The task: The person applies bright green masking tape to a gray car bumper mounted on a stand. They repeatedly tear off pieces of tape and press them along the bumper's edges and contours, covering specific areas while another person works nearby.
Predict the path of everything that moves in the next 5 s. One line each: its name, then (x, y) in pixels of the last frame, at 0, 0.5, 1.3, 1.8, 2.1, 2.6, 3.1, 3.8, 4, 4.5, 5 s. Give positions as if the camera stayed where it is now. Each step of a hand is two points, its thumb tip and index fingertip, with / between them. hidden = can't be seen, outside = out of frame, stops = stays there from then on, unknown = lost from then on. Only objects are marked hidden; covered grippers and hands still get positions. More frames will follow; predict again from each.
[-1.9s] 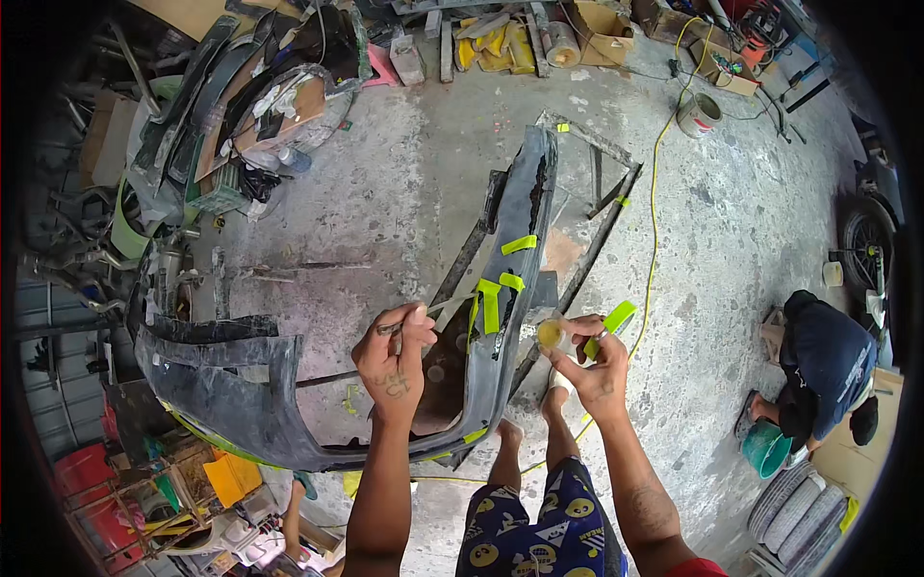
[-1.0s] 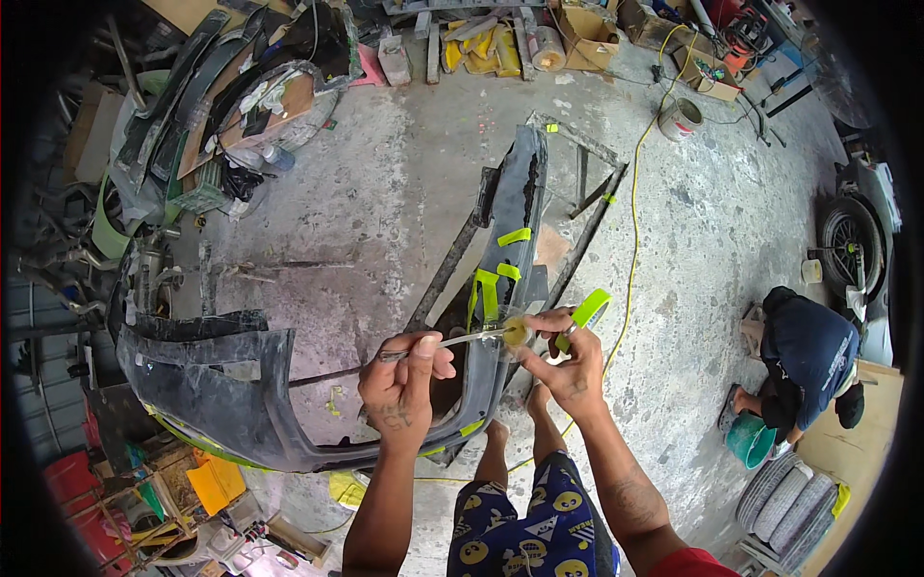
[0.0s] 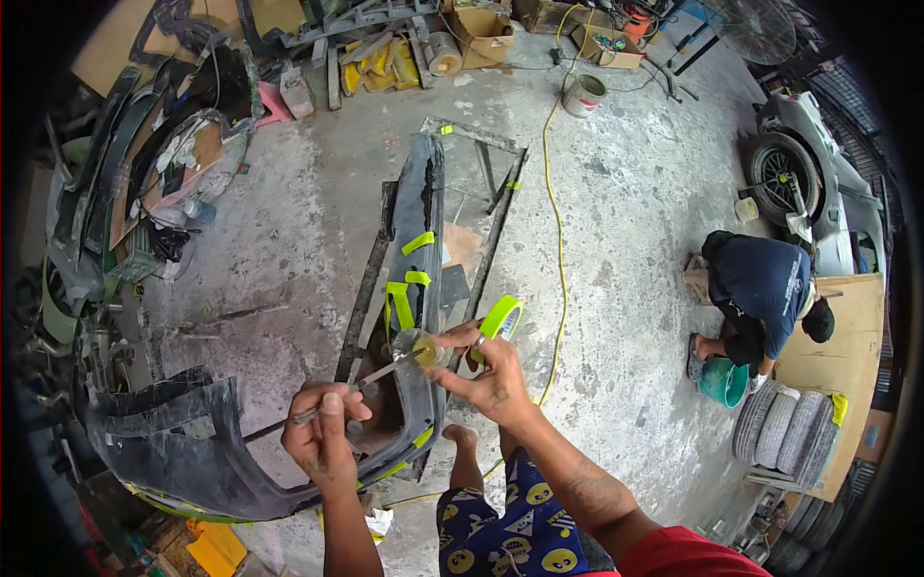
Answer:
thin metal spatula blade: (361, 381) (416, 399) (483, 440) (496, 442) (500, 436) (491, 431) (491, 432) (488, 438) (476, 449) (472, 445) (467, 438)
small clear plastic cup of resin: (417, 351) (460, 350) (518, 397) (527, 399) (524, 394) stops
roll of bright green masking tape: (497, 325) (525, 326) (570, 378) (569, 384) (564, 378) (556, 372) stops
left hand: (329, 398)/(338, 390) (402, 412)/(402, 400) (479, 449)/(483, 436) (492, 450)/(495, 440) (495, 447)/(497, 435) (488, 443)/(487, 432) (489, 443)/(489, 432) (479, 452)/(479, 440) (469, 449)/(469, 437) (466, 448)/(467, 437) (456, 457)/(456, 444)
right hand: (437, 376)/(439, 343) (465, 371)/(471, 338) (522, 412)/(531, 389) (527, 412)/(535, 391) (526, 406)/(530, 388) stops

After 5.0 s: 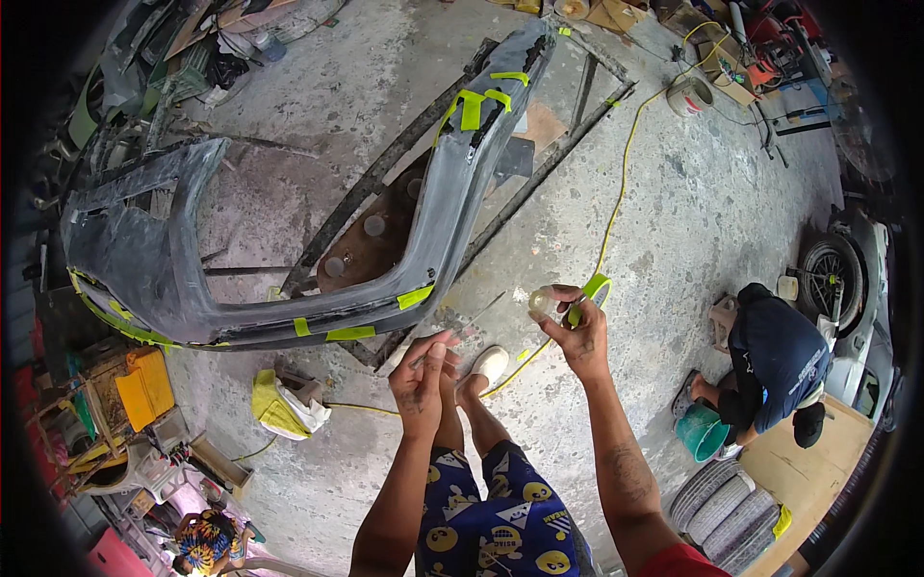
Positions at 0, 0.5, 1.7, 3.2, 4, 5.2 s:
thin metal spatula blade: (461, 330) (451, 322) (368, 136) (371, 135) (359, 145) (403, 130)
small clear plastic cup of resin: (540, 303) (556, 300) (504, 168) (504, 150) (505, 153) (486, 148)
roll of bright green masking tape: (591, 297) (615, 293) (594, 182) (595, 158) (595, 163) (587, 146)
left hand: (438, 347)/(443, 333) (406, 338)/(415, 316) (317, 114)/(331, 129) (356, 139)/(368, 133) (326, 147)/(342, 146) (372, 106)/(391, 126)
right hand: (536, 319)/(549, 299) (547, 320)/(566, 291) (501, 198)/(530, 171) (510, 176)/(530, 145) (507, 178)/(530, 148) (495, 176)/(510, 142)

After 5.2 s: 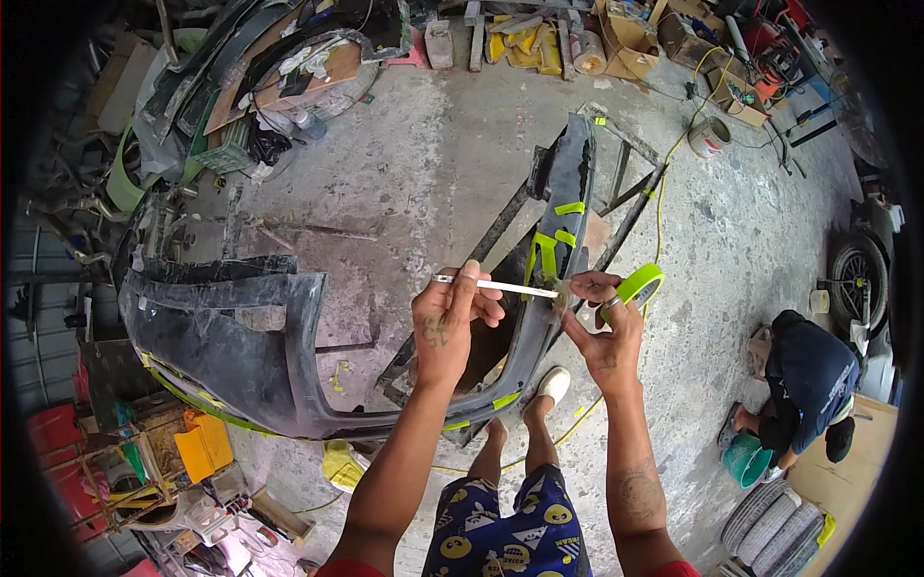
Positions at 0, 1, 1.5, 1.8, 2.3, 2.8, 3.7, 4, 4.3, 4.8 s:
thin metal spatula blade: (497, 286) (480, 297) (489, 314) (487, 321) (483, 320) (480, 320) (480, 317) (478, 315) (474, 308) (478, 305)
small clear plastic cup of resin: (560, 294) (557, 294) (560, 298) (557, 298) (558, 300) (557, 301) (571, 318) (585, 335) (592, 342) (597, 340)
roll of bright green masking tape: (635, 288) (633, 290) (633, 295) (630, 297) (628, 300) (627, 300) (632, 317) (639, 335) (642, 340) (648, 339)
left hand: (471, 268)/(484, 278) (446, 298)/(461, 294) (462, 327)/(471, 312) (463, 336)/(471, 318) (462, 334)/(469, 318) (459, 332)/(467, 317) (455, 330)/(464, 315) (454, 327)/(461, 311) (451, 321)/(455, 306) (456, 317)/(460, 301)
right hand: (567, 315)/(580, 292) (565, 313)/(582, 287) (564, 313)/(583, 290) (562, 316)/(581, 294) (559, 317)/(580, 296) (560, 318)/(579, 298) (565, 334)/(588, 315) (574, 350)/(599, 331) (579, 357)/(603, 338) (584, 358)/(608, 338)

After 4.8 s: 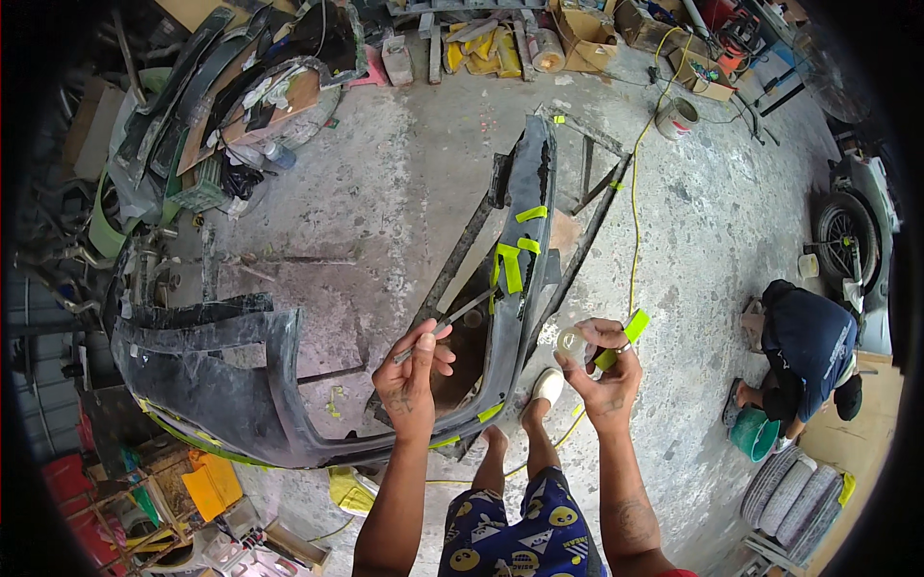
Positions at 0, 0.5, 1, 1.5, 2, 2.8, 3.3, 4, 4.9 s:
left hand: (425, 337)/(429, 321) (424, 336)/(427, 320) (424, 332)/(429, 318) (418, 342)/(423, 327) (411, 347)/(419, 332) (406, 336)/(420, 327) (404, 337)/(418, 327) (412, 336)/(425, 325) (413, 319)/(425, 308)

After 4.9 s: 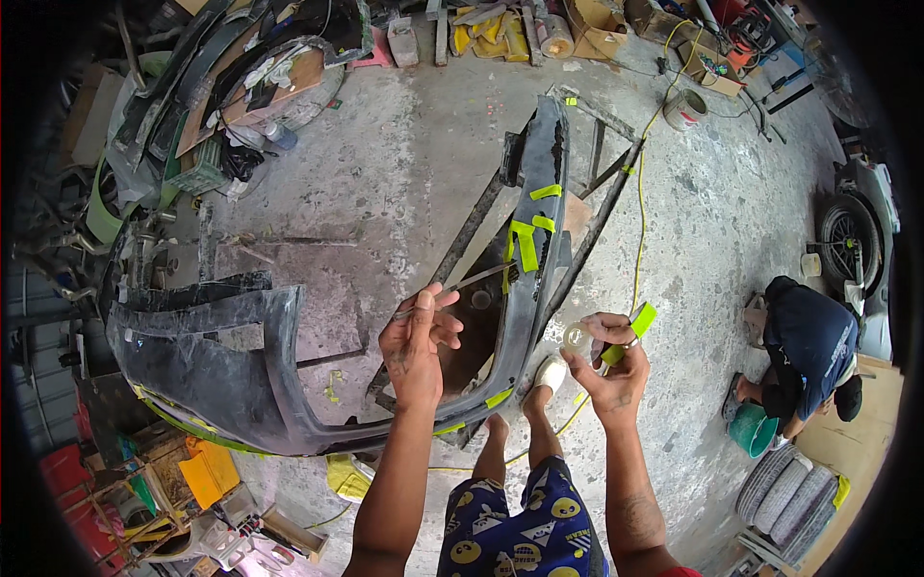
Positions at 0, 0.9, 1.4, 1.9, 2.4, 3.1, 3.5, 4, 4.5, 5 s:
thin metal spatula blade: (453, 288) (453, 313) (447, 302) (452, 292) (438, 312) (497, 362) (497, 338) (485, 314) (515, 297) (482, 283)
small clear plastic cup of resin: (575, 338) (575, 339) (574, 342) (577, 341) (571, 336) (565, 335) (569, 333) (569, 294) (581, 282) (561, 255)
roll of bright green masking tape: (632, 330) (633, 331) (633, 334) (637, 333) (632, 331) (634, 323) (642, 318) (645, 284) (657, 243) (627, 226)
left hand: (422, 298)/(434, 287) (423, 320)/(435, 310) (415, 312)/(427, 301) (425, 303)/(432, 290) (394, 326)/(409, 312) (480, 368)/(485, 353) (454, 332)/(475, 328) (438, 313)/(459, 307) (473, 292)/(494, 290) (433, 290)/(456, 279)
right hand: (568, 360)/(589, 335) (566, 359)/(587, 336) (564, 362)/(587, 341) (568, 361)/(592, 339) (564, 358)/(587, 335) (558, 354)/(583, 333) (564, 353)/(587, 330) (569, 320)/(592, 297) (593, 303)/(601, 273) (569, 282)/(580, 252)

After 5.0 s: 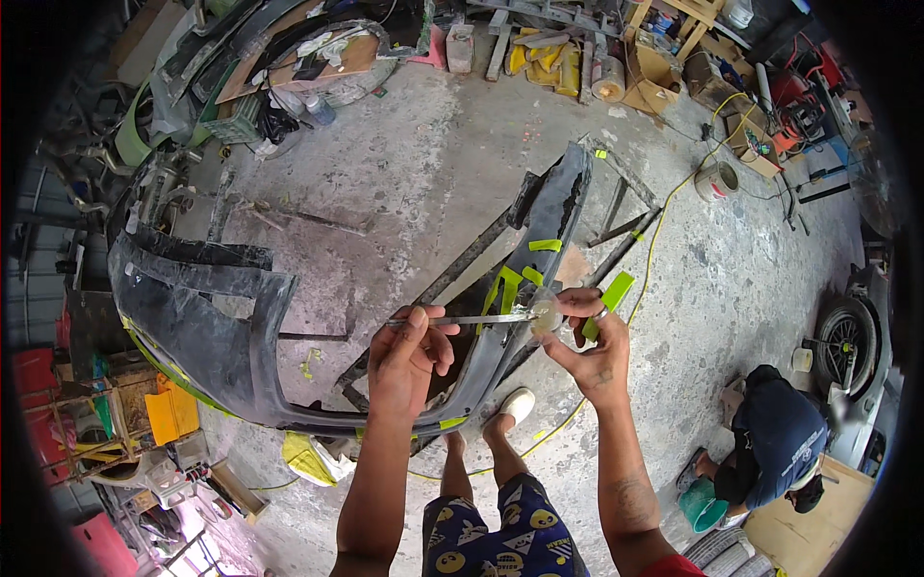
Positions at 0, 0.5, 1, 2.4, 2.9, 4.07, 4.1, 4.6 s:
thin metal spatula blade: (459, 320) (435, 312) (441, 305) (443, 299) (442, 301) (437, 300) (436, 301) (426, 325)
small clear plastic cup of resin: (540, 312) (541, 305) (571, 327) (572, 333) (572, 334) (571, 340) (572, 340) (564, 335)
roll of bright green masking tape: (611, 300) (609, 299) (628, 324) (633, 330) (632, 332) (628, 330) stops
left hand: (413, 316)/(436, 310) (389, 314)/(410, 304) (410, 310)/(421, 302) (415, 299)/(424, 293) (412, 301)/(424, 296) (402, 301)/(416, 299) (402, 300)/(416, 298) (384, 326)/(402, 322)
right hand: (541, 338)/(559, 314) (543, 327)/(558, 301) (564, 346)/(585, 327) (567, 352)/(589, 334) (567, 356)/(589, 338) stops

